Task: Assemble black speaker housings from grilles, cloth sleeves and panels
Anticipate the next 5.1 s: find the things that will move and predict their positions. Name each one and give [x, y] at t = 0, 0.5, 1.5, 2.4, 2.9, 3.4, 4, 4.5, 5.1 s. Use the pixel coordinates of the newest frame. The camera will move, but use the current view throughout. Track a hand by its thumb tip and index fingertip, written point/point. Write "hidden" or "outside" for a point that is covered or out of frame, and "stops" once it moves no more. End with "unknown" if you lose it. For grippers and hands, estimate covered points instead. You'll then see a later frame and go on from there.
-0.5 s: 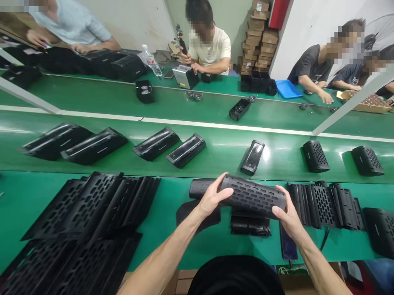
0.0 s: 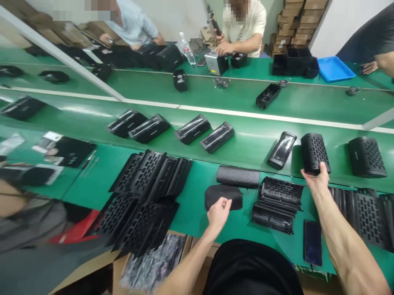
black speaker housing with grille: [300, 178] [328, 162] stops
black speaker body: [281, 150] [281, 150] [281, 150] [281, 150] [281, 150] [281, 150] [281, 150] [301, 152] [287, 143]
black perforated grille panel: [273, 217] [273, 217] [273, 217] [269, 222] [270, 223] [268, 222] [267, 221] [250, 203] [242, 182]
black cloth sleeve: [223, 196] [223, 197] [270, 225] [271, 229] [273, 229] [271, 228] [274, 225] [252, 200] [234, 177]
left hand: [229, 200]/[228, 204] [234, 205]/[234, 209] [255, 209]/[251, 208] [254, 209]/[246, 214] [252, 208]/[246, 213] [251, 210]/[245, 212] [243, 193]/[248, 204] [249, 186]/[261, 198] [231, 170]/[255, 170]

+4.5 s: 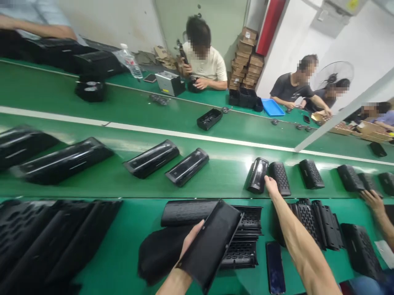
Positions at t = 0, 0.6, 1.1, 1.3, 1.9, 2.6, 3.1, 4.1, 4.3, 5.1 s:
black speaker body: [258, 175] [246, 165] [254, 189] [258, 200] [263, 207] [249, 254] [224, 269] [226, 272] [223, 277] [213, 269]
black perforated grille panel: [211, 244] [197, 219] [205, 238] [210, 244] [215, 248] [223, 238] [219, 243] [227, 254] [227, 259] hidden
black cloth sleeve: [211, 244] [202, 219] [211, 234] [215, 239] [219, 242] [229, 232] hidden hidden hidden hidden
left hand: [210, 220]/[224, 232] [186, 205]/[216, 200] [203, 229]/[212, 210] [214, 240]/[215, 216] [215, 239]/[215, 217] [211, 223]/[225, 207] [218, 231]/[229, 201] [221, 237]/[237, 204] [221, 236]/[236, 202] [211, 226]/[220, 182]
right hand: [263, 174]/[263, 176] [244, 166]/[252, 163] [261, 189]/[264, 178] [264, 198]/[268, 185] [268, 206]/[271, 190] [261, 240]/[274, 195] [249, 240]/[259, 192] [252, 241]/[262, 192] [250, 244]/[261, 194] [242, 248]/[270, 220]

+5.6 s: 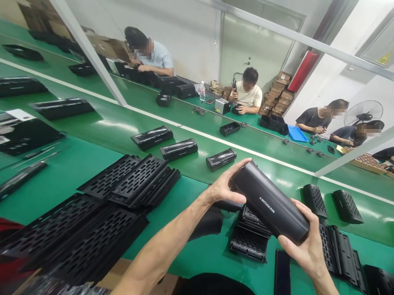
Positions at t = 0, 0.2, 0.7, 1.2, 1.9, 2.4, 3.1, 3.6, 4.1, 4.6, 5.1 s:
black speaker body: [270, 202] [269, 204] [271, 203] [273, 207] [270, 204] [276, 207] [273, 217] [268, 221] [261, 229] [261, 236] [261, 239]
left hand: [246, 204]/[250, 159] [246, 207]/[251, 165] [246, 203]/[251, 166] [245, 211]/[254, 170] [243, 202]/[249, 170] [239, 197]/[252, 192] [244, 221]/[243, 188] [242, 217]/[243, 194] [236, 211]/[238, 210] [241, 220]/[240, 215] unknown
right hand: [280, 231]/[295, 205] [283, 235]/[293, 205] [289, 231]/[293, 202] [286, 230]/[297, 204] [286, 233]/[293, 203] [261, 224]/[284, 195] [285, 242]/[296, 209] [278, 240]/[285, 217] [278, 239]/[279, 221] [281, 237]/[278, 230] [282, 240]/[277, 235]

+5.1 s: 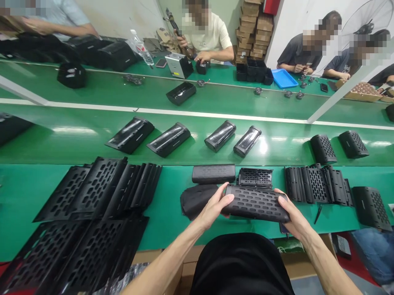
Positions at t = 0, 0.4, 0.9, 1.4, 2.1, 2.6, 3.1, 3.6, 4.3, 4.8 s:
black speaker body: [255, 203] [255, 202] [259, 190] [278, 162] [278, 143] [282, 143] [287, 142] [294, 141] stops
black perforated grille panel: [255, 203] [255, 202] [259, 185] hidden hidden hidden hidden [297, 141] stops
black cloth sleeve: [197, 201] [197, 201] [197, 201] [197, 201] [197, 201] [197, 201] [199, 192] [233, 206] [243, 208] [251, 204]
right hand: [278, 196]/[274, 190] [278, 207]/[277, 192] [280, 207]/[281, 192] [287, 171]/[280, 159] [282, 144]/[288, 141] unknown

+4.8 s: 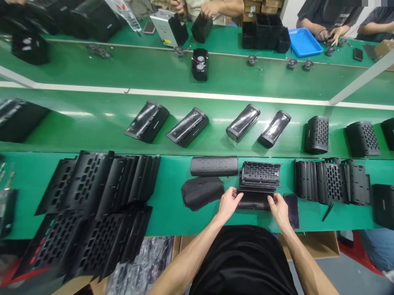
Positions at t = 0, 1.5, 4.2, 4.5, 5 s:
black speaker body: [275, 129] [275, 129] hidden [266, 175] [253, 179]
black perforated grille panel: [255, 200] [250, 205] [229, 176] [236, 181] [238, 186]
black cloth sleeve: [255, 201] [249, 209] [217, 182] [220, 199] hidden
left hand: [241, 194]/[237, 194] [231, 201]/[232, 194] [210, 165]/[245, 168] [222, 180]/[251, 165] [229, 188]/[249, 160]
right hand: [269, 195]/[270, 197] [269, 201]/[272, 205] unknown

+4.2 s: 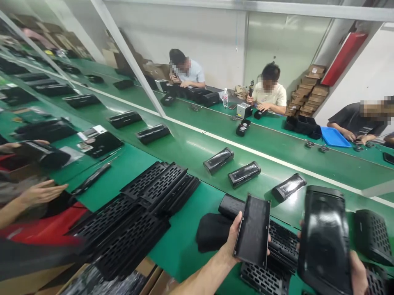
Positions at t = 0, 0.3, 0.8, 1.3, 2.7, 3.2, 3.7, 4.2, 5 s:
black speaker body: hidden [290, 251] [269, 255] [260, 229] [290, 236] [281, 252] [278, 253] [281, 257] [337, 220]
black perforated grille panel: [253, 230] [261, 239] [262, 246] hidden hidden hidden [273, 269] [278, 259] [332, 222]
black cloth sleeve: [253, 230] [263, 241] hidden hidden hidden hidden hidden hidden hidden
left hand: [241, 211]/[270, 228] [252, 230]/[278, 227] [260, 241]/[280, 222] [255, 224]/[264, 197] [257, 220]/[270, 205] [255, 247]/[255, 206] [252, 242]/[257, 210] [251, 239]/[256, 214] [305, 198]/[293, 185]

